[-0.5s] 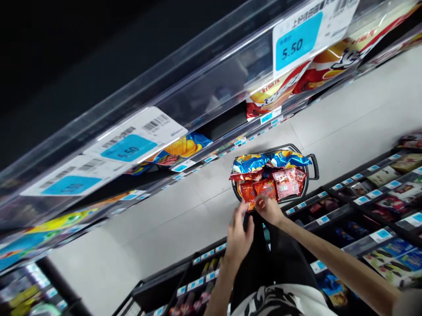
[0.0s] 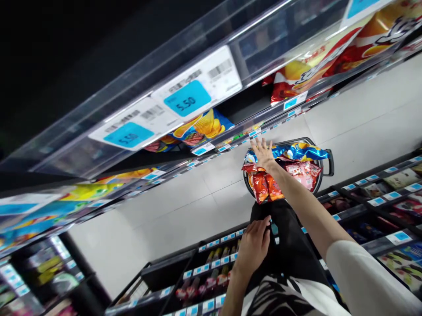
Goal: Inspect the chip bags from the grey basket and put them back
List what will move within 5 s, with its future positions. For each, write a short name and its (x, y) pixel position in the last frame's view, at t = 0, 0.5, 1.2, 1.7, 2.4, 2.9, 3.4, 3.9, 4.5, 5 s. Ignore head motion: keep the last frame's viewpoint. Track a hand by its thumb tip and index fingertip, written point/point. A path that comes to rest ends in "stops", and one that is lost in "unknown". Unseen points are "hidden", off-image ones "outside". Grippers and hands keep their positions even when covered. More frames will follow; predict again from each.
blue chip bag: (262, 155) (258, 159) (257, 249) outside outside outside hidden hidden hidden hidden
left hand: (267, 231)/(273, 218) (247, 249)/(251, 234) (245, 272)/(244, 252) outside/(273, 295) outside outside unknown
right hand: (255, 168)/(252, 142) (255, 165)/(249, 153) (261, 267)/(262, 234) unknown

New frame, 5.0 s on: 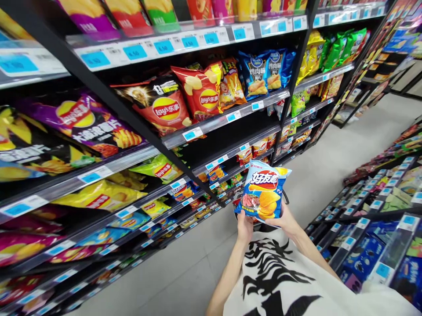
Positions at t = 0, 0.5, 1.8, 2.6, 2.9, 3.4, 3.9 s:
right hand: (266, 220)/(269, 194) (271, 211)/(277, 186) (264, 214)/(264, 207) (266, 212)/(263, 204) stops

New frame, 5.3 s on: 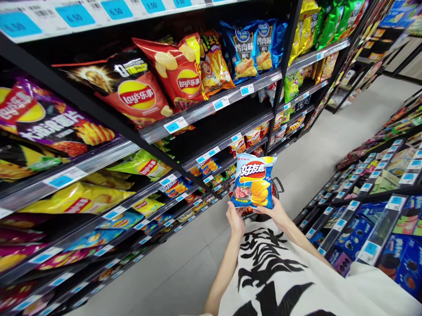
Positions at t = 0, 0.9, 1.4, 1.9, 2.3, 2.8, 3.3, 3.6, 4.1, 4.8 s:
left hand: (229, 201)/(239, 198) (228, 202)/(238, 200) (226, 202)/(238, 200) (227, 203)/(238, 201) (226, 203)/(239, 202) (227, 202)/(237, 198) (227, 201)/(233, 194) (227, 201)/(232, 191) (234, 198)/(239, 195) (235, 199)/(242, 203)

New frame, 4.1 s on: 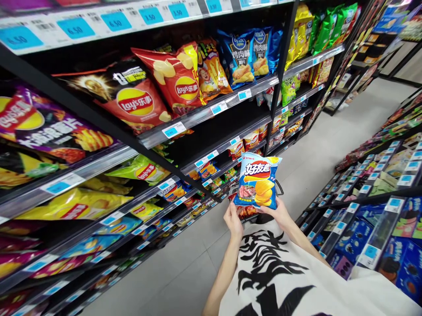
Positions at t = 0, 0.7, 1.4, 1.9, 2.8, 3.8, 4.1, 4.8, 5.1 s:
blue chip bag: (257, 181) (257, 181) (258, 181) (259, 182) (248, 188) (244, 198) (260, 203) (264, 199) (265, 199)
left hand: (232, 202)/(238, 199) (233, 203)/(240, 207) (232, 204)/(240, 207) (232, 206)/(237, 203) (246, 208)/(237, 196) (250, 224)/(253, 203) (260, 232)/(260, 210) (242, 213)/(246, 204) (240, 212)/(246, 204)
right hand: (260, 207)/(261, 196) (260, 207)/(262, 196) (262, 207)/(262, 196) (263, 210)/(264, 197) (255, 219)/(252, 200) (268, 203)/(263, 191) unknown

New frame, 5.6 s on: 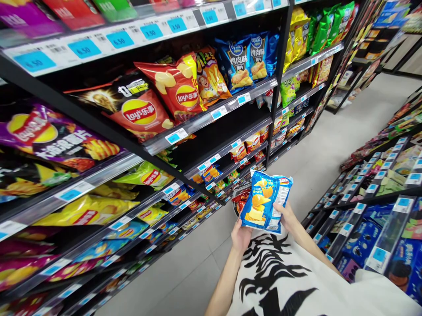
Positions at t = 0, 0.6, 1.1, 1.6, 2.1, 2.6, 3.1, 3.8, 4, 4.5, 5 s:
right hand: (273, 203)/(271, 190) (273, 203)/(272, 189) (272, 203)/(271, 189) (270, 205)/(270, 190) (269, 206)/(269, 191) (269, 204)/(269, 192) (269, 204)/(268, 192) (273, 201)/(273, 190) (281, 195)/(274, 192) (285, 193)/(273, 190) (285, 191)/(272, 188)

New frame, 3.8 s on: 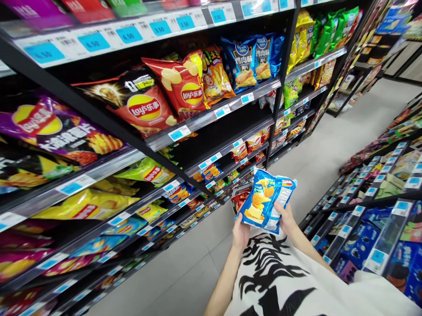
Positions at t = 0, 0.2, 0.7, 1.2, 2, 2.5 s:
right hand: (274, 201)/(274, 190) (282, 195)/(275, 192) (286, 192)/(274, 190) (287, 191)/(273, 188) (283, 190)/(271, 189) (282, 190)/(270, 189)

